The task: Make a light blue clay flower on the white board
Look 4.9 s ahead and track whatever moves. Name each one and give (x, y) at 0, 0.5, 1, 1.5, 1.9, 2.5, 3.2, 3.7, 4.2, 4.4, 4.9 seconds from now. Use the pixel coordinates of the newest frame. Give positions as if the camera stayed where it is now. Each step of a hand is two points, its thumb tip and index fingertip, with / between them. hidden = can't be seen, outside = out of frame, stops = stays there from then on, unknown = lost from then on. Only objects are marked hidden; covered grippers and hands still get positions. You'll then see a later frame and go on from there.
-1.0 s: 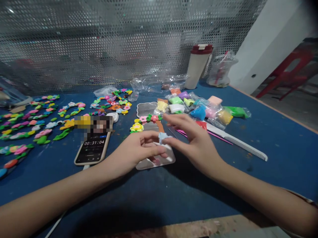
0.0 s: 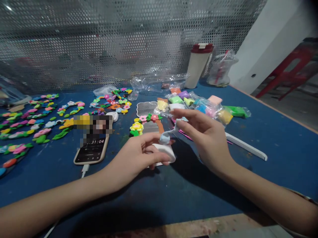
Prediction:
light blue clay lump: (165, 138) (167, 142) (166, 144) (161, 143) (163, 134) (168, 130) (158, 137) (166, 132) (162, 140) (160, 143) (162, 134)
left hand: (173, 156)/(174, 145) (172, 153)/(170, 160) (171, 151)/(171, 164) (168, 151)/(166, 157) (172, 151)/(171, 141) (164, 139)/(163, 148) (160, 130)/(171, 150) (163, 140)/(162, 152) (167, 144)/(171, 146) (166, 150)/(166, 156) (169, 151)/(172, 142)
right hand: (175, 123)/(171, 114) (169, 128)/(163, 130) (163, 138)/(158, 144) (159, 146)/(154, 149) (170, 132)/(167, 113) (172, 130)/(162, 124) (162, 142)/(150, 132) (176, 121)/(175, 118) (163, 140)/(161, 134) (161, 144)/(157, 146) (170, 126)/(171, 108)

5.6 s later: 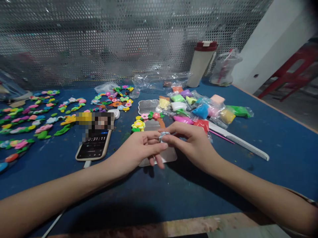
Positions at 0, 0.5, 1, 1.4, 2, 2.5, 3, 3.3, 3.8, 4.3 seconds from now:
light blue clay lump: (164, 136) (162, 134) (169, 135) (162, 136) (159, 143) (159, 138) (157, 136) (153, 134) (159, 134) (157, 138)
left hand: (172, 144)/(176, 146) (163, 131)/(172, 129) (163, 127)/(160, 148) (162, 133)/(159, 147) (149, 153)/(155, 142) (149, 147)/(155, 141) (152, 141)/(156, 135) (147, 140)/(152, 133) (148, 142)/(154, 134) (154, 145)/(157, 140)
right hand: (164, 137)/(162, 137) (165, 136)/(153, 124) (165, 137)/(168, 143) (166, 135)/(156, 133) (168, 148)/(158, 142) (177, 129)/(169, 128) (160, 136)/(159, 139) (158, 134)/(154, 137) (173, 137)/(165, 142) (166, 147)/(158, 138)

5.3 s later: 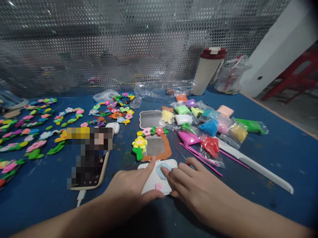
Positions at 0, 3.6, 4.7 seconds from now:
light blue clay lump: (163, 172) (164, 179) (164, 179)
clear bag of bright blue clay: (209, 127) (172, 226) (168, 213)
right hand: (172, 191)/(168, 184) outside (175, 224)/outside

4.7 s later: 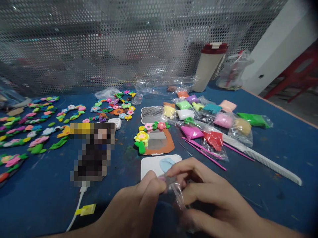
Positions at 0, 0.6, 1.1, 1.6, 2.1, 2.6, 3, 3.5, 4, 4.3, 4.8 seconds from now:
clear bag of bright blue clay: (171, 205) (172, 207) (159, 195) (159, 191) (163, 196) (160, 194) (157, 190) (158, 199) (158, 195) (161, 196) (167, 198)
left hand: (155, 209)/(166, 189) (157, 207)/(169, 193) (165, 202)/(162, 188) (164, 201)/(161, 187) (168, 209)/(170, 192) (169, 210)/(160, 177) (161, 194)/(159, 169) (166, 203)/(164, 186) (166, 200)/(162, 177) (174, 200)/(173, 192) (165, 182)/(169, 200)
right hand: (181, 210)/(181, 222) (184, 203)/(186, 220) (185, 164)/(189, 176) (182, 165)/(189, 166) (178, 188)/(181, 200) (174, 181)/(177, 192) (180, 167)/(181, 177) (181, 175)/(171, 171) (176, 197)/(186, 198) (173, 198)/(184, 197) (175, 204)/(185, 204)

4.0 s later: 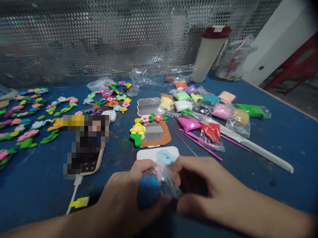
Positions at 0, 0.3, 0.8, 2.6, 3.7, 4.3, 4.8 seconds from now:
clear bag of bright blue clay: (153, 186) (156, 188) (162, 189) (202, 109) stops
left hand: (160, 191)/(157, 169) (168, 193)/(167, 184) (159, 175)/(163, 192) (146, 181)/(147, 163) (161, 181)/(146, 173) (162, 181)/(147, 174) (160, 180)/(146, 173)
right hand: (170, 189)/(180, 189) (167, 191)/(178, 189) (168, 197)/(180, 196) (184, 162)/(177, 164) (176, 157)/(168, 163) (175, 156)/(169, 163) (174, 155)/(169, 162)

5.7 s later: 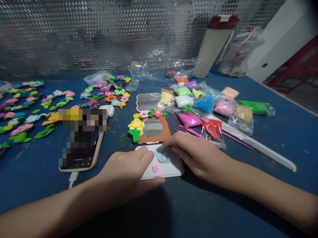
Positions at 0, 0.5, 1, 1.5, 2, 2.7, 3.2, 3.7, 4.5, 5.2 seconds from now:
light blue clay lump: (162, 155) (164, 157) (164, 158) (162, 158) (167, 158) (177, 139) (171, 130) (171, 146) (173, 150) (178, 154)
left hand: (158, 176)/(144, 169) (158, 176)/(145, 167) (160, 177)/(146, 167) (160, 175)/(145, 167) (160, 177)/(144, 169) (159, 177)/(143, 169) (170, 139)/(165, 144) (176, 152)/(166, 163) (180, 159)/(181, 177) (189, 172)/(193, 176)
right hand: (177, 152)/(164, 152) (183, 149)/(167, 147) (181, 153)/(166, 152) (178, 159)/(168, 161) (181, 155)/(170, 162) (176, 148)/(179, 139) (172, 133)/(167, 128) (177, 145)/(176, 149) (176, 148)/(173, 152) (176, 158)/(159, 141)

